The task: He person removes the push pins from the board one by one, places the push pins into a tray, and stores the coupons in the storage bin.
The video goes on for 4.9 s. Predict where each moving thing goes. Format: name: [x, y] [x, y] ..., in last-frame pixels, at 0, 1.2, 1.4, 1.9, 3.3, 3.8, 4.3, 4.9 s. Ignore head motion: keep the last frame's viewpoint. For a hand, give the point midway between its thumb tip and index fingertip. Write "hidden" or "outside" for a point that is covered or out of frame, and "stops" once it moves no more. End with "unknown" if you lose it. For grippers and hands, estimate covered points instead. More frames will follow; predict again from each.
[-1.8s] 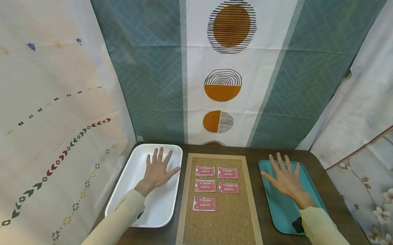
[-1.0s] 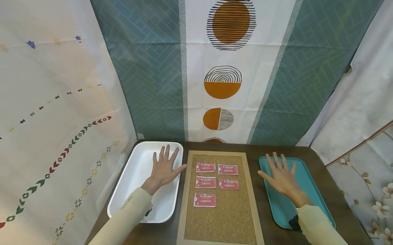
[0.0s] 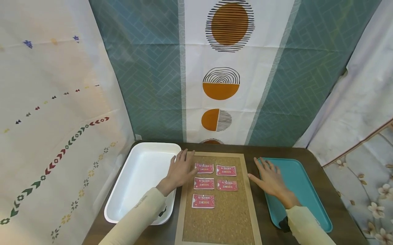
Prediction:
left hand: [194, 160] [207, 168] [212, 170] [217, 176] [219, 185] stops
right hand: [251, 167] [234, 171] [231, 173] [230, 181] [226, 182] stops

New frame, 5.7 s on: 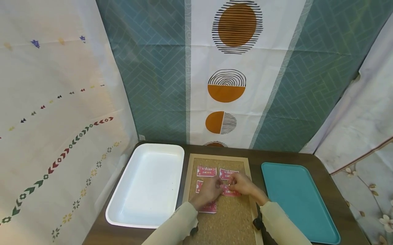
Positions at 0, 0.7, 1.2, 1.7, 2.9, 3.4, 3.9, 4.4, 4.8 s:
pink coupon: [230, 191] [230, 191] [229, 191] [227, 187] [216, 178] [205, 173] [195, 170] [180, 169] [173, 169]
small push pin: [230, 185] [231, 184] [230, 182] [233, 181] [245, 179] [255, 180] [262, 180] [269, 184] [273, 185]
left hand: [222, 188] [222, 187] [222, 186] [219, 182] [208, 173] [198, 168] [187, 166] [173, 166] [165, 166]
right hand: [228, 187] [229, 186] [229, 185] [230, 183] [245, 179] [254, 180] [261, 181] [267, 184] [271, 185]

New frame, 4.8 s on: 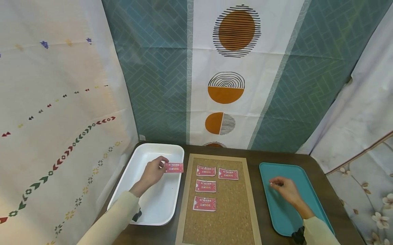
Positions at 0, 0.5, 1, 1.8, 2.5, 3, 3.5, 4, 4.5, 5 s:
pink coupon: [174, 167] [165, 171] [163, 174] [169, 178] stops
small push pin: [270, 184] [273, 187] [274, 190] hidden hidden hidden hidden hidden [275, 191] [275, 191]
left hand: [165, 165] [157, 169] [156, 171] [156, 166] [172, 162] [186, 159] [195, 160] [205, 163] [209, 169] [216, 172]
right hand: [268, 184] [271, 188] [272, 190] [271, 188] [256, 179] [248, 174] [243, 172] [237, 171] [233, 170] [227, 170]

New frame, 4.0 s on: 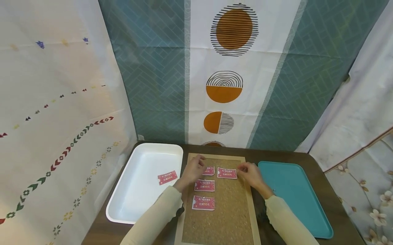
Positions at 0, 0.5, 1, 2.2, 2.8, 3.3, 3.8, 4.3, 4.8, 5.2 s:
pink coupon: [227, 174] [227, 174] [227, 174] [227, 174] [227, 174] [227, 174] [227, 174] [226, 175] [222, 172] [219, 170]
left hand: [204, 163] [208, 168] [215, 171] [219, 171] [219, 171] [219, 171] [219, 171] [218, 171] [214, 167] [211, 165]
right hand: [236, 170] [232, 169] [226, 169] [225, 170] [225, 170] [225, 170] [225, 170] [226, 168] [227, 169] [231, 170]

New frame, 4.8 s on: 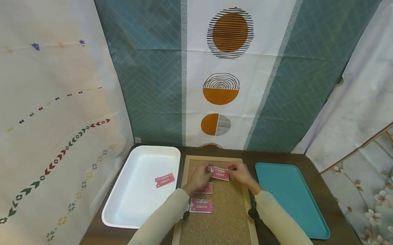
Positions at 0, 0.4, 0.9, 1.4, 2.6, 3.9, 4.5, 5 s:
pink coupon: [220, 174] [216, 171] [212, 170] [204, 168] [177, 165] [161, 176] stops
small push pin: [228, 170] [231, 171] [235, 172] [242, 173] [263, 176] [273, 186] hidden hidden
left hand: [212, 169] [208, 167] [204, 166] [196, 164] [168, 163] [151, 173] [152, 173] [162, 170]
right hand: [225, 170] [229, 171] [234, 172] [241, 173] [261, 177] [271, 186] [269, 184] [258, 182]

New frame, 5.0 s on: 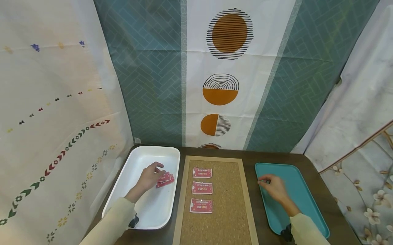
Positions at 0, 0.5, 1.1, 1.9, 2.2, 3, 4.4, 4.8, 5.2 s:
left hand: [161, 170] [171, 172] [180, 176] [193, 190] [195, 195] [195, 199] stops
right hand: [258, 182] [245, 183] [232, 186] [212, 192] [206, 193] [199, 199] stops

